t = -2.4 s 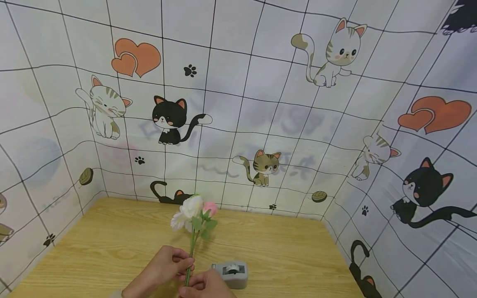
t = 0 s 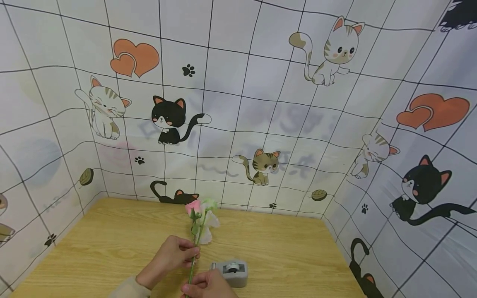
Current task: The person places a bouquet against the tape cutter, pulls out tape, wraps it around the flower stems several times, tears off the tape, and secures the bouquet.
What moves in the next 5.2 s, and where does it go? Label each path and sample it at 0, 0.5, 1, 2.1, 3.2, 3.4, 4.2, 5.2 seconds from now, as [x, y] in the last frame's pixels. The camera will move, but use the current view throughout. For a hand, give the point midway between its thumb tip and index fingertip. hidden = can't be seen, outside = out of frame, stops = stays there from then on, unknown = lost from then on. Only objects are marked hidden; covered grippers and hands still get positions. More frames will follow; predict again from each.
right hand: [185, 290] [186, 291] [189, 289] [192, 285] [194, 287] [195, 285] [197, 285] [196, 289]

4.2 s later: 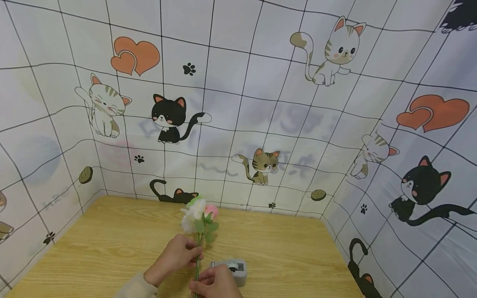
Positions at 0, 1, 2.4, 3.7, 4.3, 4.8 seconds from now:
bouquet of white, pink and green flowers: [200, 235] [201, 237] [206, 235] [207, 235] [209, 237] [209, 239]
left hand: [205, 253] [207, 251] [209, 253] [210, 253] [210, 260] [211, 262]

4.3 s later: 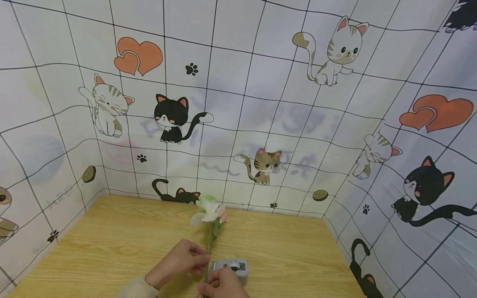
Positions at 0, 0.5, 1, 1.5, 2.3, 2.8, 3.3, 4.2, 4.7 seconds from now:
left hand: [212, 259] [213, 262] [212, 263] [213, 264] [212, 265] [211, 267] [208, 272] [210, 258] [214, 252]

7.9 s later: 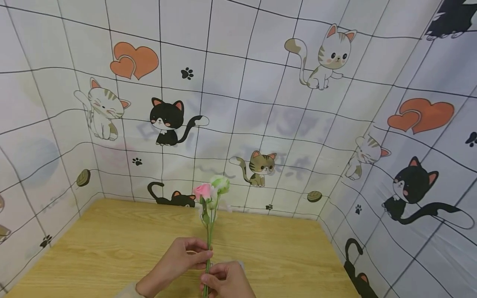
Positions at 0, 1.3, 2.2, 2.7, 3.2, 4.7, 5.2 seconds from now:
bouquet of white, pink and green flowers: [210, 224] [211, 223] [212, 222] [212, 222] [210, 223] [229, 225] [253, 225]
left hand: [214, 254] [216, 252] [215, 252] [215, 252] [215, 253] [193, 253] [187, 251]
right hand: [203, 280] [204, 278] [202, 279] [202, 279] [204, 278] [227, 277] [253, 269]

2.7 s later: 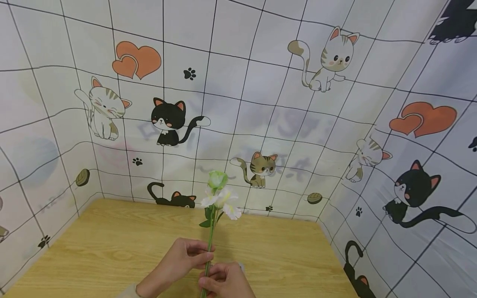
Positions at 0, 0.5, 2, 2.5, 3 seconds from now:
bouquet of white, pink and green flowers: [213, 223] [211, 224] [230, 227] [254, 227] [270, 231]
left hand: [216, 254] [216, 254] [194, 254] [187, 252] [183, 250]
right hand: [202, 281] [205, 280] [228, 279] [254, 271] [270, 272]

